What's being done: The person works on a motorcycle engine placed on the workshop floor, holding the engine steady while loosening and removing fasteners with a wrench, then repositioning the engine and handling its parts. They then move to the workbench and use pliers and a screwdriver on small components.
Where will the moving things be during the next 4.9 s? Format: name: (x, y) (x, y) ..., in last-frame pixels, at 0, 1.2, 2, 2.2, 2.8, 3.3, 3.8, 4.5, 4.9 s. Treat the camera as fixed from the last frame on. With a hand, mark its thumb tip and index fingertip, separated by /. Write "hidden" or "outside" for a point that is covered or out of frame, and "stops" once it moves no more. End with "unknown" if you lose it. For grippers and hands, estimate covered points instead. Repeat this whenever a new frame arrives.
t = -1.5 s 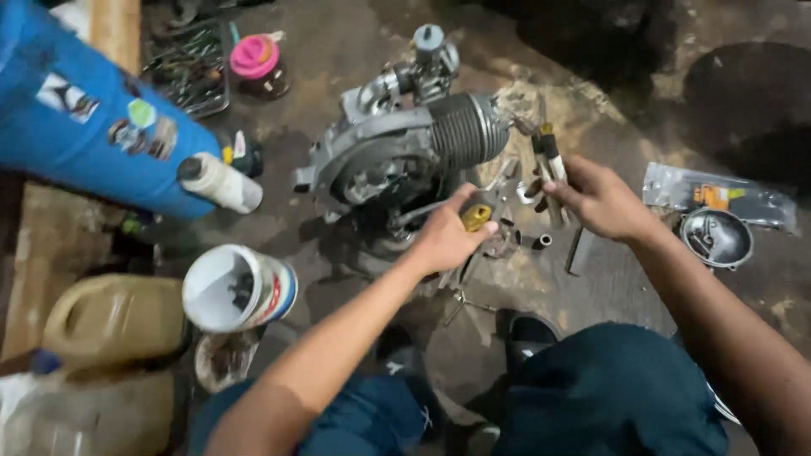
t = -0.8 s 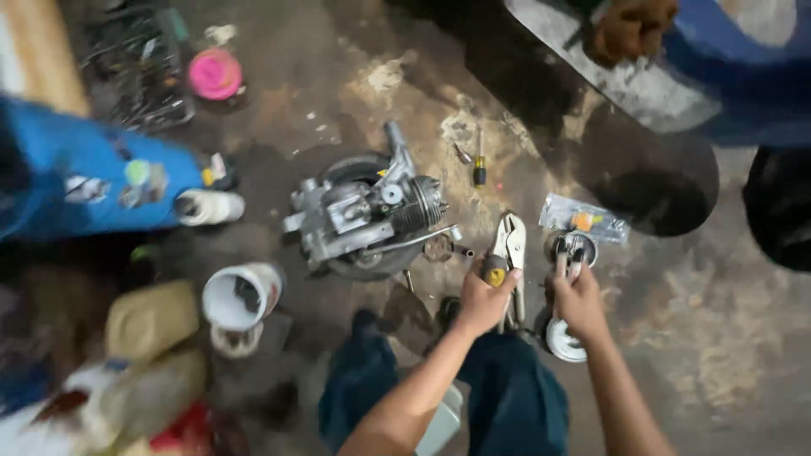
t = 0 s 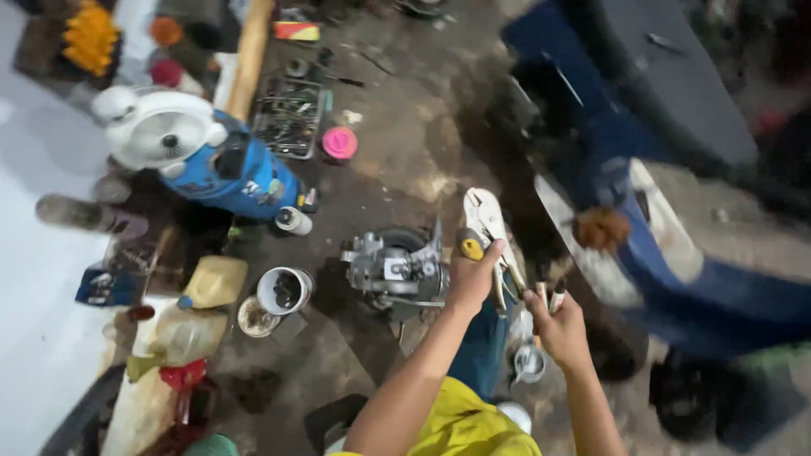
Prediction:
silver locking pliers: (489, 231) outside (321, 43) (313, 41) (314, 43) outside outside outside outside
file with yellow and black handle: (471, 247) outside (324, 49) (315, 48) (315, 51) (291, 8) outside outside outside
pair of white markers with black caps: (550, 298) outside (351, 55) (340, 60) (338, 68) (333, 11) outside outside outside
black-handled scissors: hidden hidden (327, 51) (327, 51) (331, 50) outside outside outside outside
left hand: (504, 244)/(479, 239) outside (325, 34)/(317, 56) (316, 37)/(313, 45) (315, 37)/(306, 55) outside/(284, 10) outside outside outside
right hand: (525, 294)/(534, 313) outside (356, 55)/(359, 58) (337, 69)/(346, 63) (342, 69)/(348, 71) (338, 17)/(345, 19) outside outside outside

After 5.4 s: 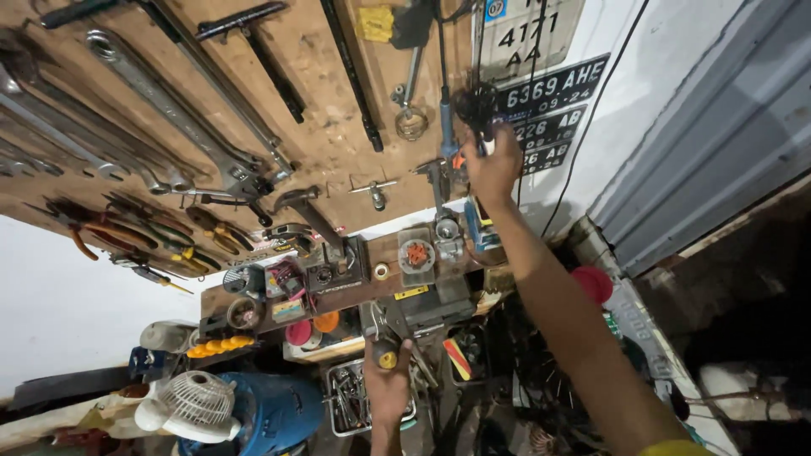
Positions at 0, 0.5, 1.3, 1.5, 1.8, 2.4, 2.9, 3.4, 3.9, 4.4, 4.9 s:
silver locking pliers: (390, 332) (399, 329) (396, 346) (393, 348) (390, 351) (393, 348) (370, 385) (344, 444) (387, 425) (410, 406) (383, 419)
file with yellow and black handle: (387, 357) (390, 357) (385, 373) (385, 378) (382, 382) (384, 380) (357, 406) outside (378, 434) (403, 415) (373, 434)
pair of white markers with black caps: (487, 144) (485, 116) (482, 111) (482, 109) (484, 111) (490, 115) (495, 264) (469, 442) (462, 429) (463, 405) (446, 423)
black-handled scissors: (476, 110) (476, 86) (477, 86) (477, 84) (477, 83) (477, 84) hidden hidden hidden hidden hidden
scissors with green and orange handles: (419, 416) (419, 416) (419, 416) (419, 416) (419, 416) (419, 416) (419, 416) (419, 416) (419, 416) (430, 414) (443, 410)
left hand: (409, 345)/(394, 336) (412, 344)/(395, 333) (408, 360)/(391, 350) (407, 365)/(394, 359) (405, 369)/(391, 363) (406, 367)/(392, 359) (376, 399)/(363, 385) (349, 455)/(332, 438) (389, 432)/(381, 424) (414, 411)/(405, 405) (385, 435)/(376, 426)
right hand: (470, 138)/(490, 128) (470, 113)/(486, 105) (464, 114)/(480, 102) (464, 112)/(475, 106) (465, 111)/(478, 106) (465, 119)/(479, 114) (476, 266)/(476, 257) (459, 445)/(469, 452) (451, 432)/(467, 438) (457, 411)/(461, 416) (434, 428)/(440, 429)

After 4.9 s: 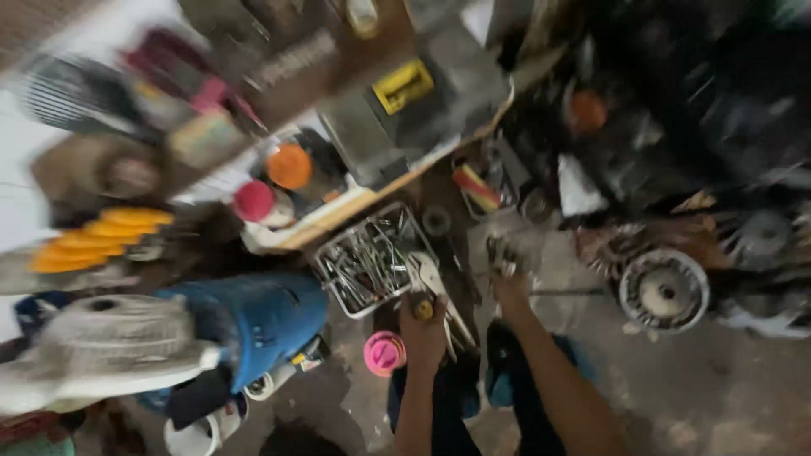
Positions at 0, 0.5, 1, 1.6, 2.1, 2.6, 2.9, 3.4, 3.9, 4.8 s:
silver locking pliers: (432, 285) (403, 298) outside outside outside outside (336, 132) (133, 270) (64, 298) (28, 324)
file with yellow and black handle: (423, 308) (391, 342) (429, 74) outside outside (475, 50) (383, 177) (155, 324) (86, 348) (50, 375)
pair of white markers with black caps: (507, 266) (589, 207) outside outside outside outside (488, 27) (261, 162) (29, 74) (44, 86)
scissors with green and orange handles: (497, 253) (632, 171) hidden outside outside outside stops
left hand: (444, 304)/(424, 297) (435, 333)/(395, 311) (510, 20)/(449, 12) outside outside outside/(446, 11) (421, 113)/(366, 146) (167, 289)/(156, 290) (100, 316)/(80, 311) (64, 342)/(45, 342)
right hand: (493, 277)/(499, 276) (546, 219)/(561, 241) outside outside outside outside (454, 6)/(461, 18) (248, 179)/(242, 169) (95, 97)/(101, 83) (72, 87)/(84, 83)

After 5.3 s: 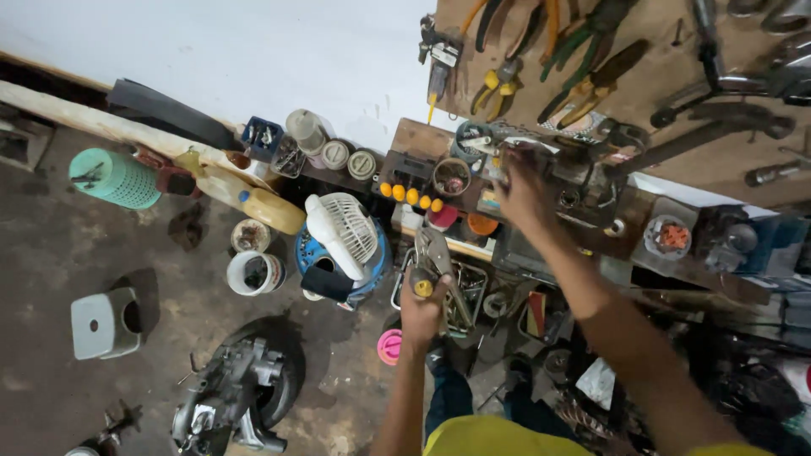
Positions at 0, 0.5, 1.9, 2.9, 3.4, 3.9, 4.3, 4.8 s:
silver locking pliers: (438, 260) (571, 235) (629, 256) outside (732, 214) (663, 261) (633, 263) (645, 283)
file with yellow and black handle: (422, 286) (557, 272) (626, 316) (749, 242) (676, 290) (647, 331) (641, 333) (637, 318)
left hand: (451, 281)/(436, 271) (605, 271)/(581, 244) (625, 330)/(615, 278) (736, 255)/(795, 186) (668, 303)/(694, 254) (653, 336)/(669, 308) (654, 339)/(650, 326) (660, 322)/(645, 322)
right hand: (493, 183)/(506, 160) (574, 300)/(570, 274) (589, 312)/(623, 287) (716, 251)/(796, 189) (653, 299)/(726, 243) (597, 338)/(635, 286) (572, 327)/(616, 278) (600, 330)/(630, 309)

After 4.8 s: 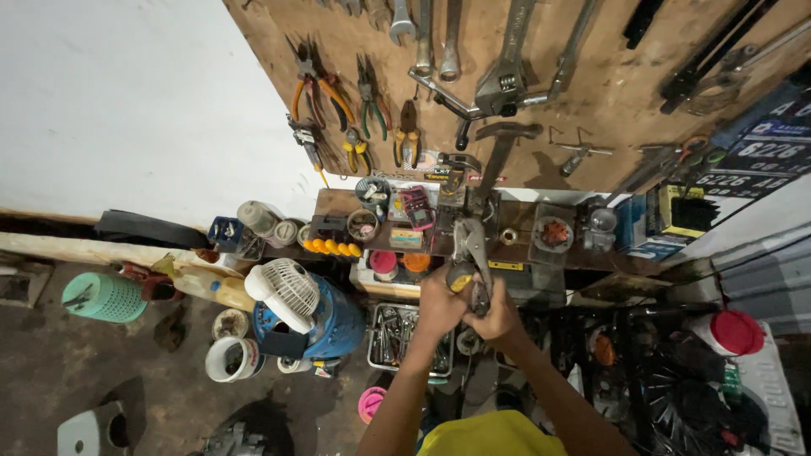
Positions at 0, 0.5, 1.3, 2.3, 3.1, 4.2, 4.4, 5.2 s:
silver locking pliers: (471, 256) (494, 249) (523, 255) (529, 275) (549, 263) (379, 241) (365, 237) outside
file with yellow and black handle: (460, 280) (484, 283) (509, 284) (518, 302) (536, 293) (372, 284) (351, 282) outside
left hand: (476, 279)/(466, 282) (505, 285)/(493, 267) (520, 294)/(509, 266) (524, 308)/(513, 286) (538, 304)/(534, 272) (382, 285)/(366, 272) (368, 283)/(352, 263) outside
right hand: (461, 305)/(479, 282) (482, 302)/(504, 276) (504, 308)/(524, 282) (500, 326)/(524, 298) (517, 307)/(539, 288) (387, 294)/(409, 257) (364, 303)/(388, 263) (238, 24)/(266, 37)

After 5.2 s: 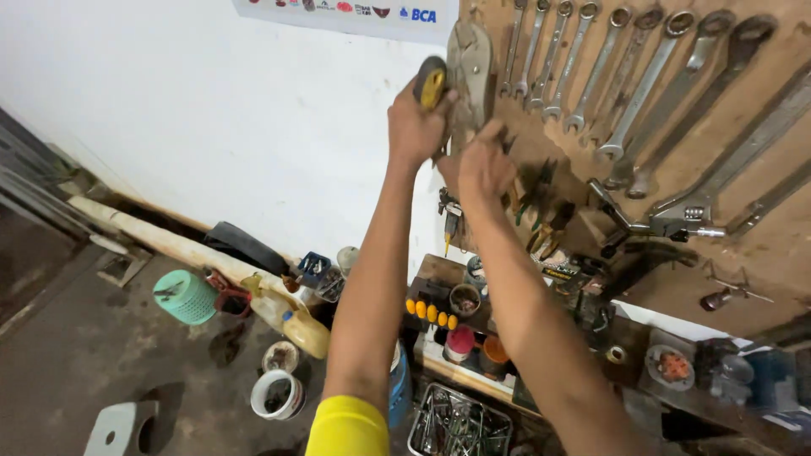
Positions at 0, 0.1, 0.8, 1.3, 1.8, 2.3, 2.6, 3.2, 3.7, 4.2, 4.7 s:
silver locking pliers: (468, 86) (473, 70) (448, 131) (442, 98) (459, 74) (464, 68) (465, 69) (472, 63) (476, 59) (463, 64) (464, 62)
file with yellow and black handle: (431, 89) (435, 72) (410, 99) (409, 79) (430, 46) (433, 42) (433, 42) (438, 42) (454, 46) (442, 49) (433, 51)
left hand: (453, 98)/(443, 87) (455, 85)/(443, 74) (448, 109)/(432, 118) (447, 90)/(425, 95) (460, 64)/(440, 69) (457, 61)/(447, 67) (459, 60)/(448, 69) (466, 57)/(451, 72) (485, 85)/(454, 62) (470, 75)/(443, 59) (471, 71)/(443, 57)
right hand: (467, 125)/(483, 138) (475, 119)/(496, 125) (431, 182)/(441, 137) (444, 148)/(443, 130) (414, 144)/(484, 101) (424, 145)/(487, 94) (422, 145)/(489, 95) (457, 120)/(488, 94) (431, 127)/(484, 88) (441, 146)/(452, 138) (460, 129)/(452, 130)

